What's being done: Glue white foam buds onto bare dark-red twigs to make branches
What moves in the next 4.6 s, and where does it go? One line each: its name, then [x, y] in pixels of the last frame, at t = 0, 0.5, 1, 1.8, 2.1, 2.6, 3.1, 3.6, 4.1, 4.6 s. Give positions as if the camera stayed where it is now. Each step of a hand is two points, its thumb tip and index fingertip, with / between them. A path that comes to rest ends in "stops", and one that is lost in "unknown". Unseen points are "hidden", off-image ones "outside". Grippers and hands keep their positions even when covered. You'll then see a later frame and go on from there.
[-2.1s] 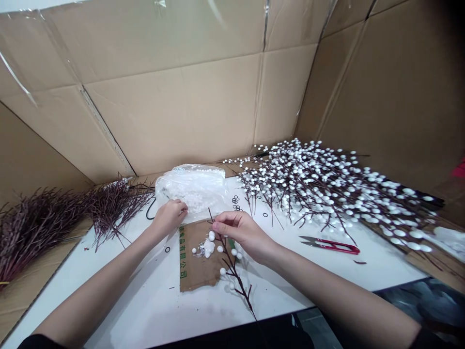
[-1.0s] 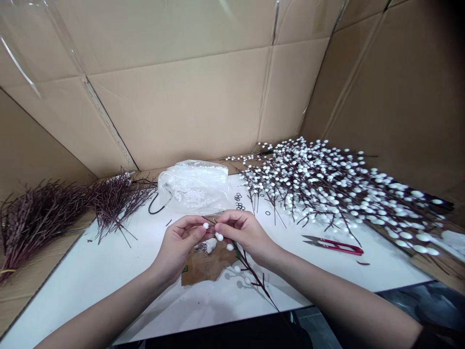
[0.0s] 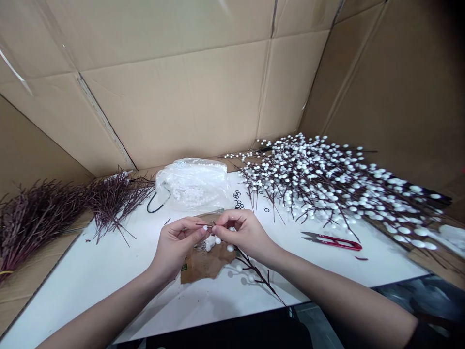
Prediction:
dark-red twig with white buds: [245, 260] [244, 260] [244, 259] [248, 249] [252, 251] [259, 251] [262, 252] [258, 253] [253, 250] [254, 252]
white foam bud: [205, 228] [206, 227] [207, 226] [217, 204] [223, 200] [229, 197] [229, 198] [225, 203] [224, 203] [222, 206]
white foam bud: hidden hidden hidden hidden hidden hidden [212, 202] [217, 208] stops
left hand: [205, 230]/[201, 231] [207, 230]/[203, 231] [208, 229]/[205, 228] [176, 198]/[177, 201] [177, 197]/[179, 195] [177, 194]/[180, 192] [212, 205]/[212, 199] [217, 210]/[216, 205] [217, 213]/[216, 209] [216, 215]/[215, 209]
right hand: [211, 229]/[217, 234] [210, 231]/[216, 235] [211, 227]/[216, 234] [221, 209]/[222, 218] [225, 209]/[230, 216] [229, 202]/[235, 219] [230, 201]/[235, 222] [227, 205]/[228, 224] [226, 205]/[230, 225] [225, 208]/[230, 227]

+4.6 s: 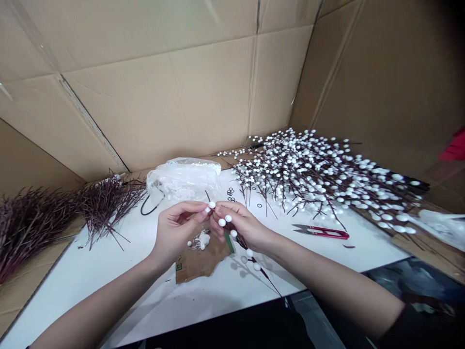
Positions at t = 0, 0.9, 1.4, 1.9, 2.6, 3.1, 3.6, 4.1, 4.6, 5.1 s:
dark-red twig with white buds: [244, 248] [243, 250] [246, 248] [247, 250] [248, 250] [248, 250] [246, 250] [245, 249] [244, 247] [307, 173]
left hand: [207, 213]/[205, 208] [207, 214]/[205, 209] [207, 215]/[205, 209] [206, 215]/[206, 210] [207, 215]/[205, 211] [207, 216]/[205, 211] [208, 216]/[205, 212] [207, 216]/[205, 212] [206, 215]/[205, 209] [180, 227]/[183, 225]
right hand: [215, 207]/[221, 225] [214, 208]/[220, 228] [215, 206]/[222, 226] [215, 207]/[223, 227] [216, 208]/[223, 227] [216, 207]/[223, 226] [215, 209]/[222, 227] [214, 209]/[222, 227] [212, 208]/[219, 225] [281, 135]/[291, 154]

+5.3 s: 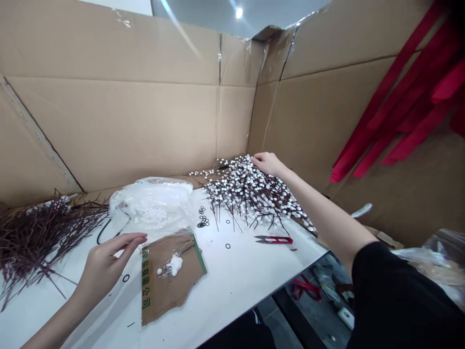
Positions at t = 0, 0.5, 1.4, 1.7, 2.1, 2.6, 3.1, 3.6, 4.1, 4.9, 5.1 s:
bare dark-red twig: hidden hidden hidden hidden hidden [16, 217] outside [116, 207] [158, 219] [166, 226] [168, 226]
folded cardboard glue applicator: [185, 247] [185, 247] [185, 247] [187, 243] [186, 244] [186, 243] [187, 245] [188, 243] [190, 228] [186, 238] [183, 241]
left hand: [139, 243]/[144, 241] [134, 246]/[135, 249] [49, 249]/[25, 256] [30, 250]/[14, 257] [5, 236]/outside [18, 241]/[16, 219] outside [101, 238]/[102, 217] [131, 252]/[139, 235] [142, 257]/[145, 267] [144, 260]/[149, 262]
right hand: [252, 158]/[259, 167] [208, 175]/[210, 182] [185, 246]/[180, 240] [189, 248]/[181, 244] [188, 247]/[178, 241] [189, 248]/[178, 246] [190, 250]/[181, 249] [189, 249]/[179, 245] [185, 237]/[186, 227] [182, 246]/[184, 237] [180, 249]/[182, 239]

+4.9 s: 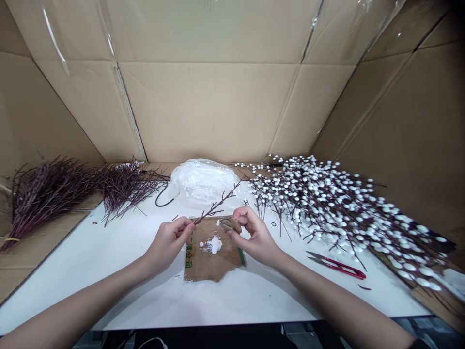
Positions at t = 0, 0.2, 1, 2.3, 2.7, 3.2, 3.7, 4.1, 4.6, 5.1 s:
bare dark-red twig: [216, 207] [217, 208] [220, 210] [219, 208] [223, 210] stops

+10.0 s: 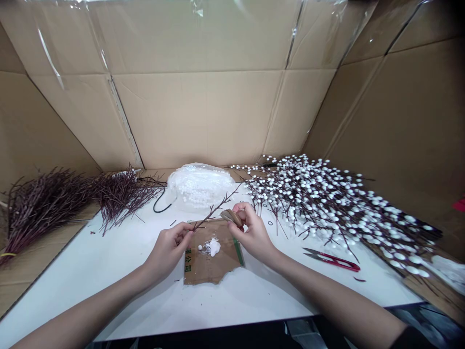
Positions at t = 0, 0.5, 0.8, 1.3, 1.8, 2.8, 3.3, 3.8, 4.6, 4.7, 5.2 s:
folded cardboard glue applicator: [232, 217] [234, 217] [234, 218] [232, 219] [234, 216] [236, 213] [236, 212] [238, 212] [245, 208] stops
right hand: [231, 223]/[235, 215] [232, 223]/[235, 215] [233, 225]/[235, 216] [232, 225]/[234, 217] [232, 222]/[236, 214] [233, 218]/[238, 211] [233, 217]/[239, 211] [236, 216]/[240, 210] [243, 214]/[249, 205] stops

